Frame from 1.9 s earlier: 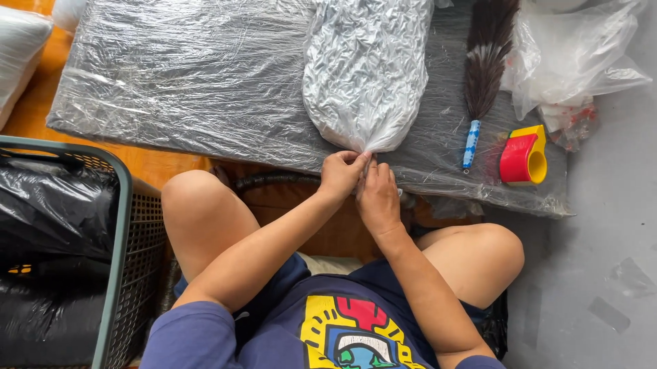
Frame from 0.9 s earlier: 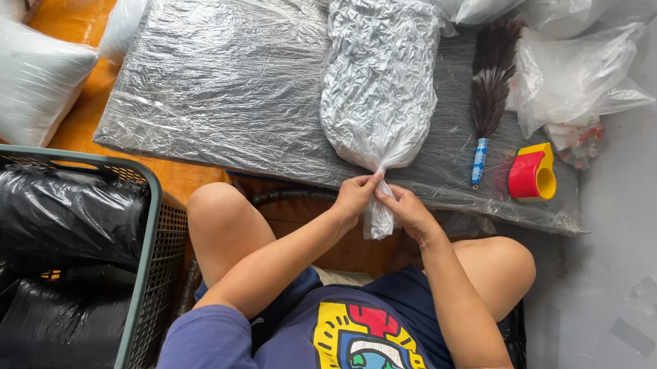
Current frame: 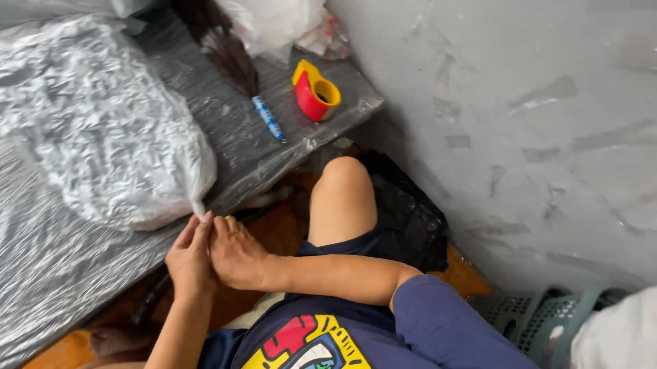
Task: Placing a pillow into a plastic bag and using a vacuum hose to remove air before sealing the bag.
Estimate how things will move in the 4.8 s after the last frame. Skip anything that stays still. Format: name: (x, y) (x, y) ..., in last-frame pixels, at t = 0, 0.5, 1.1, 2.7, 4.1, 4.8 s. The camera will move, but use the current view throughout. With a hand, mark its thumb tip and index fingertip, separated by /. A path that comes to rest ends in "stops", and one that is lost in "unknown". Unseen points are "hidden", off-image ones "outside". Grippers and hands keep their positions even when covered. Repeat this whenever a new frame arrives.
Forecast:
vacuum-packed white pillow in plastic bag: (103, 128) (149, 144) (164, 164) (116, 159) (103, 143) (101, 141)
strip of clear tape: hidden hidden hidden hidden (281, 222) (256, 233)
left hand: (210, 217)/(199, 213) (204, 220)/(201, 218) (199, 222)/(198, 215) (200, 217)/(208, 218) (204, 229)/(217, 226) (234, 221)/(226, 220)
right hand: (208, 251)/(207, 223) (225, 283)/(206, 239) (401, 160)/(398, 146) (519, 116)/(505, 116) (260, 208)/(263, 208) (233, 231)/(228, 223)

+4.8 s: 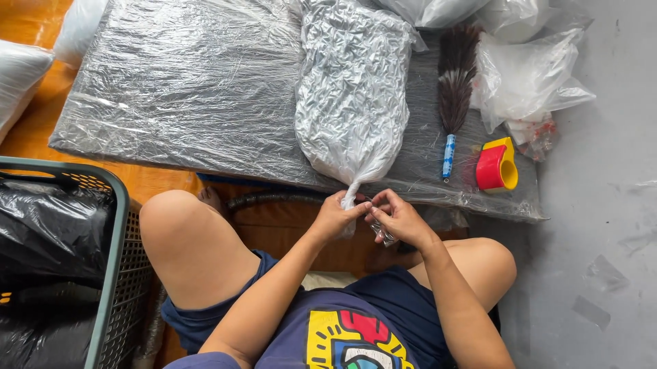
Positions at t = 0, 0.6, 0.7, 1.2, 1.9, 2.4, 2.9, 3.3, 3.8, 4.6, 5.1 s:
vacuum-packed white pillow in plastic bag: (353, 89) (352, 114) (352, 126) (351, 125) (351, 125) (350, 126) stops
strip of clear tape: (381, 228) (374, 221) (374, 220) (387, 213) (365, 208) (366, 203) (370, 208) (372, 217) (364, 212) (358, 207) (322, 207)
left hand: (375, 206)/(364, 200) (364, 206)/(359, 205) (363, 205)/(360, 204) (360, 199)/(354, 200) (349, 192)/(356, 204) (348, 185)/(357, 199) (348, 188)/(355, 201) (347, 190)/(352, 206) (344, 187)/(351, 204) (342, 194)/(349, 212) (340, 196)/(360, 214)
right hand: (372, 212)/(371, 204) (369, 213)/(377, 212) (372, 208)/(375, 215) (391, 202)/(387, 208) (360, 196)/(361, 203) (373, 200)/(373, 206) (410, 200)/(398, 208) (416, 220)/(400, 229) (375, 212)/(373, 205) (362, 206)/(361, 207) (330, 195)/(309, 202)

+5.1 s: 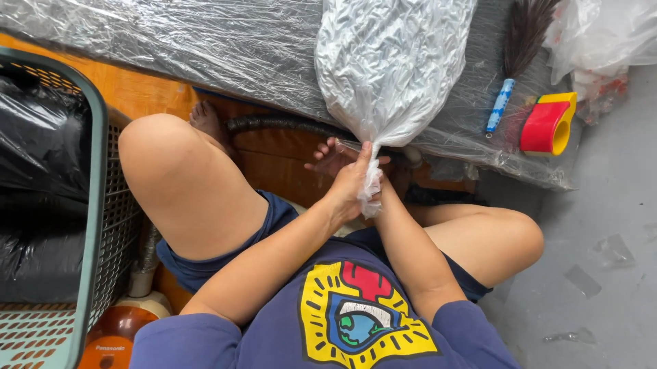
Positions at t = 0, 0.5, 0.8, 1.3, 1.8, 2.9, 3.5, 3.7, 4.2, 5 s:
vacuum-packed white pillow in plastic bag: (395, 56) (395, 49) (398, 49) (396, 53) (395, 65) (393, 67) (395, 59) (397, 62) (396, 64) (392, 80)
strip of clear tape: (344, 150) (321, 150) (325, 148) (390, 147) (421, 172) (347, 149) (346, 145) (348, 145) (388, 153) (406, 164)
left hand: (369, 140)/(387, 163) (372, 144)/(381, 155) (357, 151)/(386, 160) (383, 159)/(393, 152) (381, 162)/(387, 169) (379, 160)/(383, 155) stops
right hand: (355, 136)/(330, 141) (362, 178)/(371, 181) (334, 179)/(350, 123) (397, 147)/(392, 132) (445, 178)/(443, 166) (386, 170)/(369, 171) (337, 165)/(360, 132) (348, 151)/(346, 127) (389, 150)/(390, 148) (419, 169)/(425, 166)

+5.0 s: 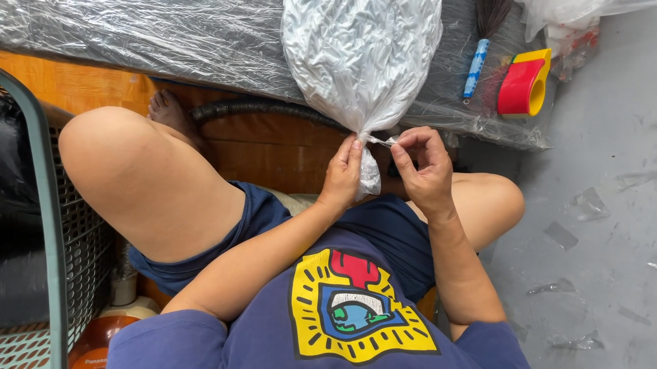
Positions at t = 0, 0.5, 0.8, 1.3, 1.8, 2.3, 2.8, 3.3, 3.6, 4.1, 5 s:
strip of clear tape: (383, 141) (387, 146) (385, 148) (378, 150) (380, 149) (382, 149) (380, 152) (377, 151) (381, 154) stops
left hand: (358, 142)/(362, 130) (355, 143)/(363, 142) (355, 142)/(364, 148) (356, 139)/(365, 148) (360, 138)/(366, 143) (388, 147)/(375, 150) (388, 151)/(376, 156) (382, 154)/(375, 156) (381, 154)/(373, 157) (380, 154)/(372, 158) (383, 144)/(370, 151)
right hand: (397, 145)/(403, 141) (404, 150)/(413, 138) (406, 151)/(410, 146) (390, 153)/(397, 151) (366, 142)/(367, 138) (397, 150)/(402, 142) (395, 156)/(390, 145) (393, 134)/(371, 148) (402, 137)/(392, 153) (391, 151)/(394, 145) (392, 155)/(389, 153)

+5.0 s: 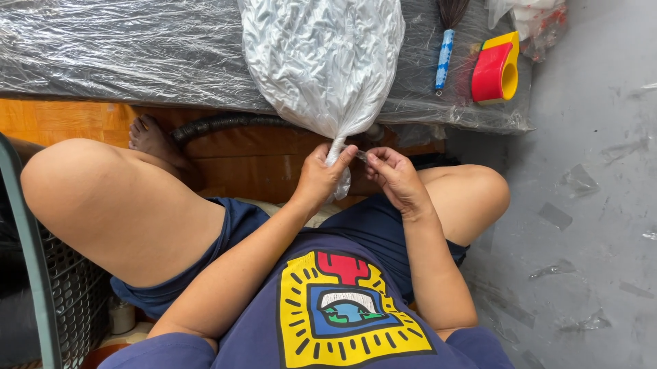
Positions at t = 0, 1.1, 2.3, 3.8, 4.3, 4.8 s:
vacuum-packed white pillow in plastic bag: (322, 53) (322, 54) (323, 60) (321, 37) (327, 10) outside
strip of clear tape: (360, 155) (360, 153) (354, 149) (313, 138) hidden hidden
left hand: (357, 146)/(347, 154) (353, 142)/(353, 154) (351, 140)/(356, 147) (332, 146)/(339, 156) (341, 158)/(341, 157) (340, 155)/(328, 147)
right hand: (370, 156)/(367, 154) (373, 161)/(369, 156) (366, 159)/(360, 152) (353, 154)/(351, 148) (310, 144)/(312, 145) (343, 139)/(338, 127)

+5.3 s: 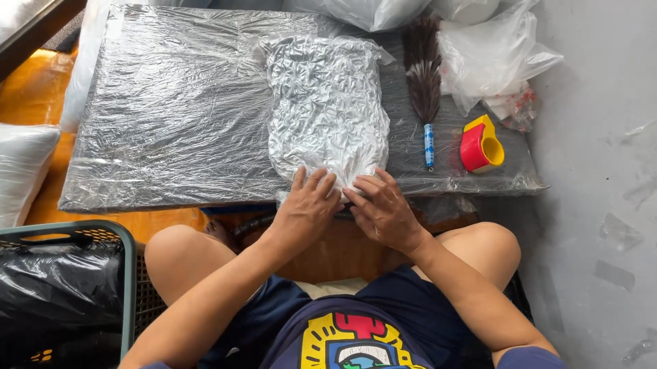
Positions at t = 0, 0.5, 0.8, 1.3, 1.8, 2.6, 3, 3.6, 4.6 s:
vacuum-packed white pillow in plastic bag: (326, 115) (326, 105) (326, 91) (323, 90) (319, 87) (321, 84) (322, 81) (321, 113) (320, 99)
left hand: (343, 205)/(334, 199) (341, 184)/(339, 145) (350, 180)/(343, 137) (322, 155)/(333, 134) (332, 157)/(326, 139) (311, 154)/(328, 106) (310, 150)/(326, 105) (321, 181)/(327, 139) (336, 119)/(323, 101)
right hand: (349, 208)/(343, 191) (347, 182)/(346, 169) (353, 160)/(356, 144) (329, 180)/(327, 152) (334, 160)/(334, 114) (333, 138)/(330, 118) (340, 158)/(326, 101) (355, 185)/(345, 128) (348, 137)/(331, 111)

